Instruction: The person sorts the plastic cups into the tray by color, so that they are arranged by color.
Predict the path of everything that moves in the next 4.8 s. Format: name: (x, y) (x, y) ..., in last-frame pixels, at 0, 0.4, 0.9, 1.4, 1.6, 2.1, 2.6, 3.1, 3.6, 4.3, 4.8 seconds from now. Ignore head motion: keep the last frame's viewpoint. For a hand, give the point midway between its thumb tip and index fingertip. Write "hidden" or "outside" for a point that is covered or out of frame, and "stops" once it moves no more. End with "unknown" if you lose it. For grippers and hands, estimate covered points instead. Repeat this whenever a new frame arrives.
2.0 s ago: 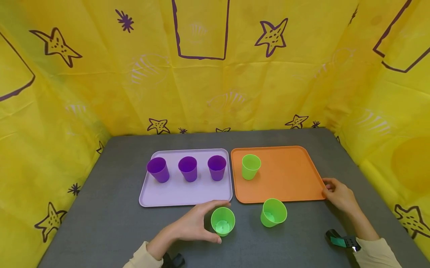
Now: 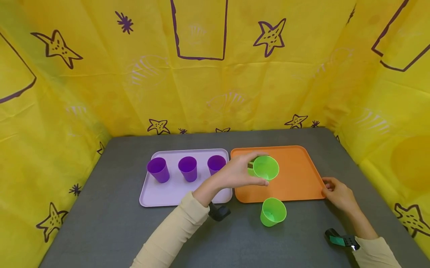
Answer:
green plastic cup: (265, 169) (281, 161) (286, 161) (284, 163) (283, 165) (280, 167) stops
left hand: (268, 171) (285, 162) (290, 159) (288, 160) (286, 162) (284, 163) (283, 162) (285, 157) (288, 161) (283, 193) (277, 213)

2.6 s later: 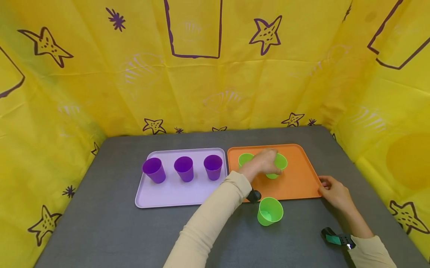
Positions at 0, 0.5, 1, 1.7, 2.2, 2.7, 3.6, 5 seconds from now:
green plastic cup: (270, 211) (270, 211) (270, 211) (270, 211) (270, 211) (272, 210) (305, 185) (309, 167)
left hand: (280, 162) (282, 156) (285, 161) (280, 193) (274, 213) (277, 213) (309, 188) (310, 164)

